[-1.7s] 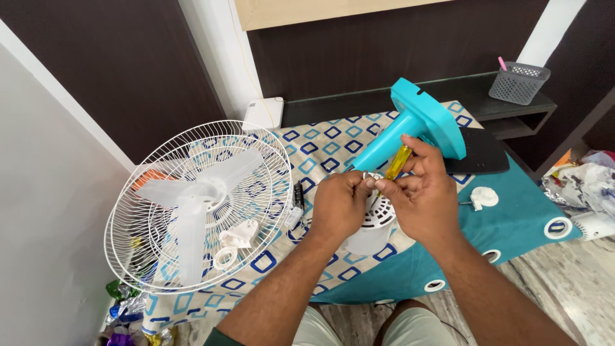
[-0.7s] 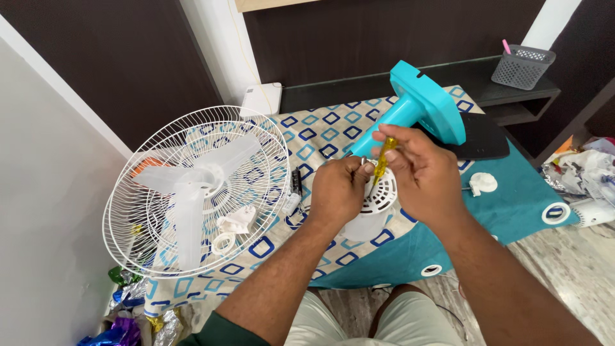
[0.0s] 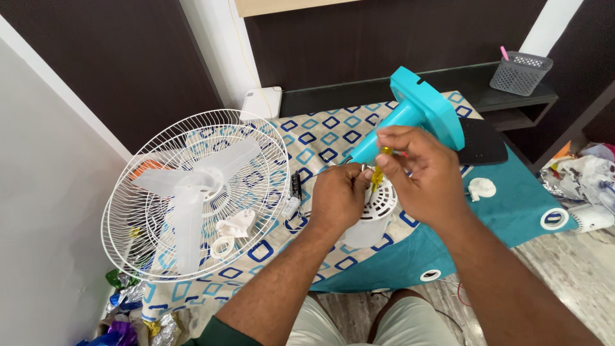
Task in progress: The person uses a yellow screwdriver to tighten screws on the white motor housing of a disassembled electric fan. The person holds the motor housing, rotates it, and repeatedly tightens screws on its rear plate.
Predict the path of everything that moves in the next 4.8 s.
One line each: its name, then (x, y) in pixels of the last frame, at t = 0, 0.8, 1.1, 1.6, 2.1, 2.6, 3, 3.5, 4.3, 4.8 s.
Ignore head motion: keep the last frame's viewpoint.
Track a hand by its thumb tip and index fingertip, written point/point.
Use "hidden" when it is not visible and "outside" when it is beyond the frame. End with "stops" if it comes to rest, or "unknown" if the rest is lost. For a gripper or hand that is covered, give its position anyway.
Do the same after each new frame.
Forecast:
yellow screwdriver: (380, 172) (379, 173) (383, 174) (374, 172) (371, 173) (386, 172) (442, 196) (454, 211) hidden hidden
white fan motor housing: (370, 213) (370, 214) (368, 215) (368, 214) (369, 214) (369, 213) (368, 208) (365, 210) (361, 192) (363, 192)
left hand: (372, 168)/(364, 184) (371, 168)/(363, 186) (372, 170)/(365, 183) (372, 170)/(362, 185) (370, 170)/(371, 178) (375, 169)/(364, 187) (374, 186)/(375, 181) (372, 186)/(375, 184) (366, 161)/(356, 162) (356, 176)/(360, 155)
right hand: (376, 163)/(382, 143) (382, 165)/(381, 144) (380, 164)/(390, 150) (374, 165)/(375, 148) (364, 168)/(372, 153) (376, 163)/(396, 156) (453, 171)/(464, 163) (443, 210)/(440, 200) (423, 190)/(423, 188) (421, 185)/(419, 180)

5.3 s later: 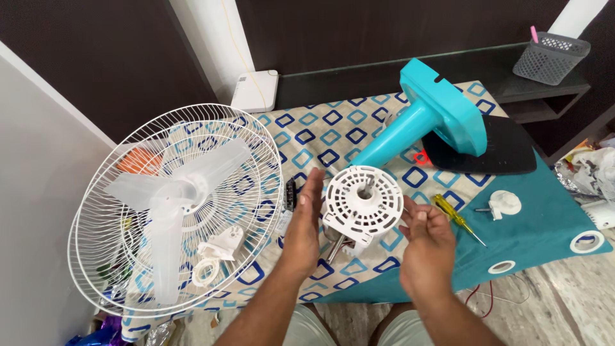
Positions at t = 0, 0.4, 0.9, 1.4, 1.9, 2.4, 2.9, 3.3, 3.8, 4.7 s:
white fan motor housing: (362, 210) (362, 210) (364, 209) (370, 217) (370, 219) (371, 222) (374, 224) stops
left hand: (304, 195)/(315, 171) (335, 218)/(328, 188) (354, 208)/(331, 173) (379, 207)/(377, 198) (386, 214)/(375, 207) (388, 220)/(378, 212) (391, 223)/(383, 216) (393, 227)/(382, 218) (388, 226)/(383, 213) (393, 228)/(386, 220)
right hand: (419, 211)/(413, 209) (408, 202)/(401, 201) (418, 198)/(414, 193) (389, 226)/(395, 215) (376, 236)/(384, 228) (385, 239)/(384, 236) (387, 245)/(383, 241) (385, 247)/(390, 242) (386, 245)/(390, 232) (375, 238)/(385, 240)

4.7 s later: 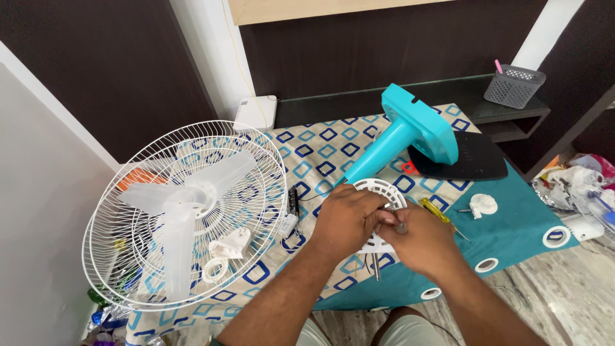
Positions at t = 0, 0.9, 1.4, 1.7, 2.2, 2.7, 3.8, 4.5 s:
yellow screwdriver: (442, 217) (440, 216) (439, 215) (445, 212) (430, 192) (411, 195) (406, 207) (405, 208)
left hand: (390, 214)/(384, 208) (389, 212)/(379, 204) (388, 206)/(380, 199) stops
right hand: (375, 228)/(382, 232) (403, 211)/(412, 217) (442, 227)/(442, 210) (448, 226)/(447, 207) (413, 206)/(462, 164) (394, 205)/(427, 169) (391, 204)/(415, 183) (394, 201)/(404, 185)

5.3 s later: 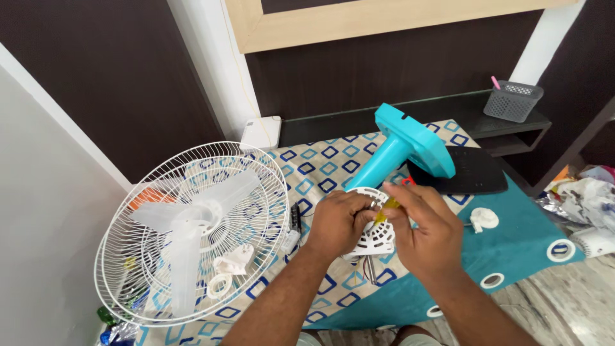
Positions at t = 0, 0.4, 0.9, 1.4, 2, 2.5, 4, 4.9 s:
yellow screwdriver: (385, 210) (387, 213) (385, 210) (383, 212) (389, 212) (388, 211) (382, 217) (426, 237)
right hand: (385, 209)/(388, 188) (385, 209)/(391, 189) (392, 210)/(392, 192) (389, 215)/(396, 192) (384, 212)/(396, 195) (380, 213)/(395, 196) (373, 224)/(388, 206) (416, 233)/(435, 209)

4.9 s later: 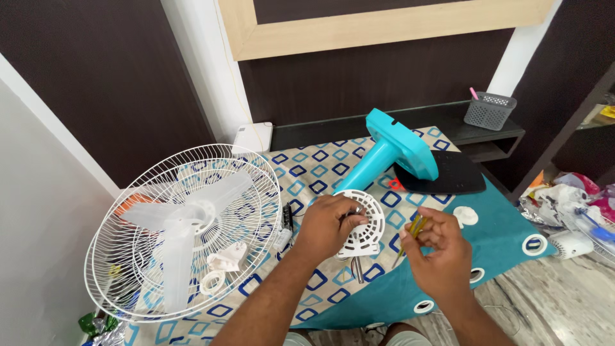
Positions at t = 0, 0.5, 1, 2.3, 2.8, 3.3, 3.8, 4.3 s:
white fan motor housing: (356, 226) (353, 217) (360, 215) (348, 222) (351, 221) (355, 222) (360, 226) (364, 238)
left hand: (367, 223)/(360, 217) (358, 208)/(355, 199) (362, 204)/(358, 195) (350, 266)/(324, 233) (368, 252)/(328, 214) (358, 252)/(343, 220) (368, 265)/(346, 217) (354, 260)/(348, 232)
right hand: (402, 231)/(420, 208) (409, 254)/(407, 238) (390, 227)/(391, 218) (371, 244)/(369, 216) (371, 241)/(368, 221) (369, 251)/(371, 217) (368, 260)/(372, 220) (393, 243)/(382, 225)

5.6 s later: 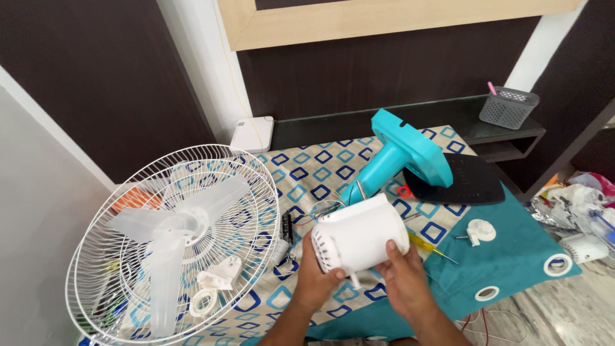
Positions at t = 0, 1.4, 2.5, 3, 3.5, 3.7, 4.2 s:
white fan motor housing: (360, 237) (347, 251) (329, 228) (334, 229) stops
turquoise fan stand: (398, 154) (398, 154) (398, 154) (398, 154) (368, 138) (339, 129) (366, 137)
left hand: (343, 270)/(326, 225) (278, 243)/(302, 222) (326, 247)/(311, 222) (329, 249)/(308, 218) (337, 247)/(297, 225) (338, 246)/(301, 225) (343, 251)/(306, 231)
right hand: (393, 241)/(386, 231) (396, 242)/(374, 246) (368, 245)/(361, 249) (366, 256)/(363, 252) (371, 240)/(363, 245) (369, 242)/(362, 249) (373, 241)/(366, 245)

